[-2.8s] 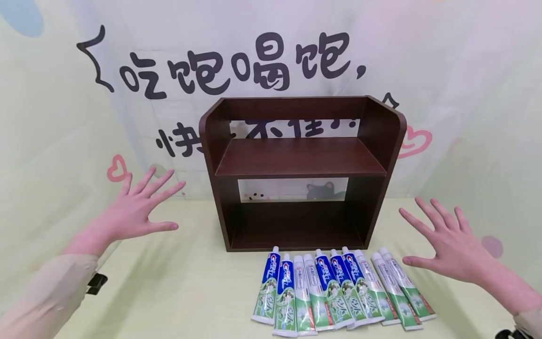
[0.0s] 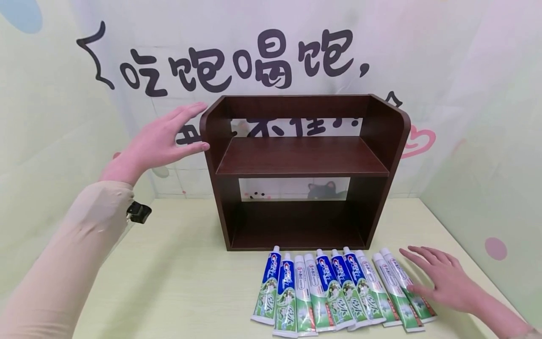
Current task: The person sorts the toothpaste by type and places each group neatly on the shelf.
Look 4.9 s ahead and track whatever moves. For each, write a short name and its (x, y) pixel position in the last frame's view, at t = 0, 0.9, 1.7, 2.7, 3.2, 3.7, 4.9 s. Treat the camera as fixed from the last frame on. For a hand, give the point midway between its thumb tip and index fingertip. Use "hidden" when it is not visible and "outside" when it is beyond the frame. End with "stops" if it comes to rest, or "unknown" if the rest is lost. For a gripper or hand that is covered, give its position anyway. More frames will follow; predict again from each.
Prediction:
white and green toothpaste tube: (406, 284) (406, 284) (406, 284) (406, 285) (407, 285) (400, 279) (356, 238)
right hand: (391, 266) (390, 274) (389, 276) (392, 278) (395, 277) (388, 270) (348, 232)

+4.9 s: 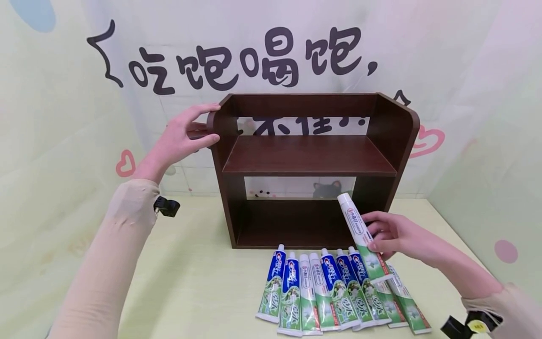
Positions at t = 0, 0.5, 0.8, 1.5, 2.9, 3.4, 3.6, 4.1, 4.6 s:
white and green toothpaste tube: (362, 238) (349, 207) (342, 187) (317, 140) (252, 114) (240, 132) (235, 137) (233, 145) (234, 147)
right hand: (354, 231) (342, 205) (334, 186) (310, 140) (246, 114) (236, 131) (232, 134) (227, 143) (229, 149)

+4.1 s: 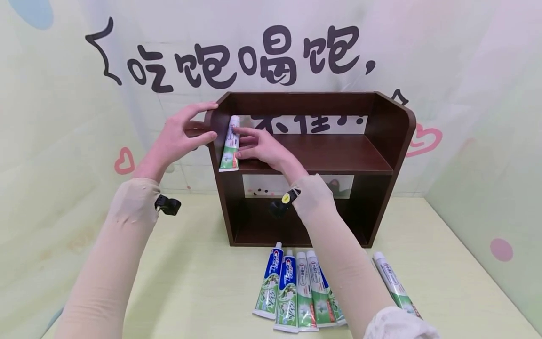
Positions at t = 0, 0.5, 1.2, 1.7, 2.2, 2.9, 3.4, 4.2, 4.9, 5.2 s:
right hand: (225, 141) (227, 147) (227, 152) (228, 155) (229, 155) (229, 156) (230, 155) (250, 155) (312, 174) (335, 184)

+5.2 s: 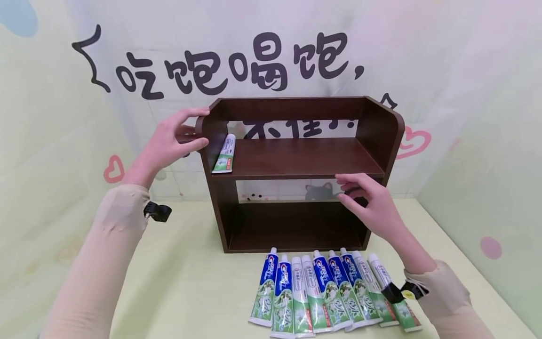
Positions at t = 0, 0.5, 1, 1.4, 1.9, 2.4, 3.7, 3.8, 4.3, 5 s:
right hand: (328, 187) (348, 201) (358, 211) (361, 220) (365, 230) (369, 241) (374, 271) (375, 273) (373, 279) (369, 277)

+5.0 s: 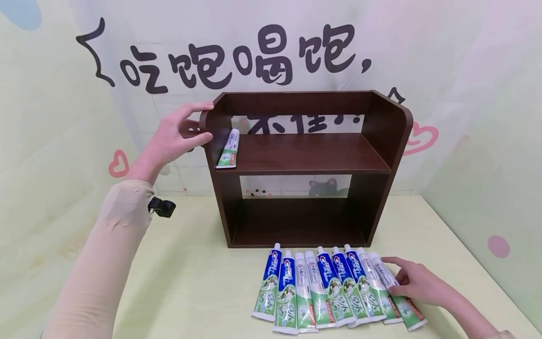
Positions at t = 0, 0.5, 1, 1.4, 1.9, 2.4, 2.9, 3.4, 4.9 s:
white and green toothpaste tube: (395, 291) (397, 291) (393, 278) (385, 269) (373, 253) (360, 237) (343, 219) (326, 196) (285, 132)
right hand: (374, 275) (376, 272) (373, 260) (367, 250) (357, 234) (346, 220) (330, 203) (314, 182) (275, 120)

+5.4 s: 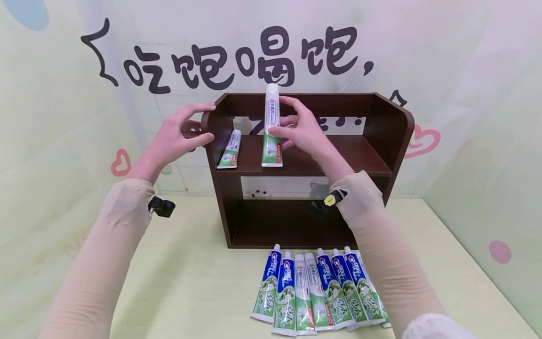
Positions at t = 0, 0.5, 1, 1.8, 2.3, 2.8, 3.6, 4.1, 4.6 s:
white and green toothpaste tube: (272, 126) (265, 128) (262, 135) (262, 139) (262, 144) (263, 146) stops
right hand: (264, 114) (258, 118) (255, 122) (251, 132) (253, 137) (254, 141) (255, 145) stops

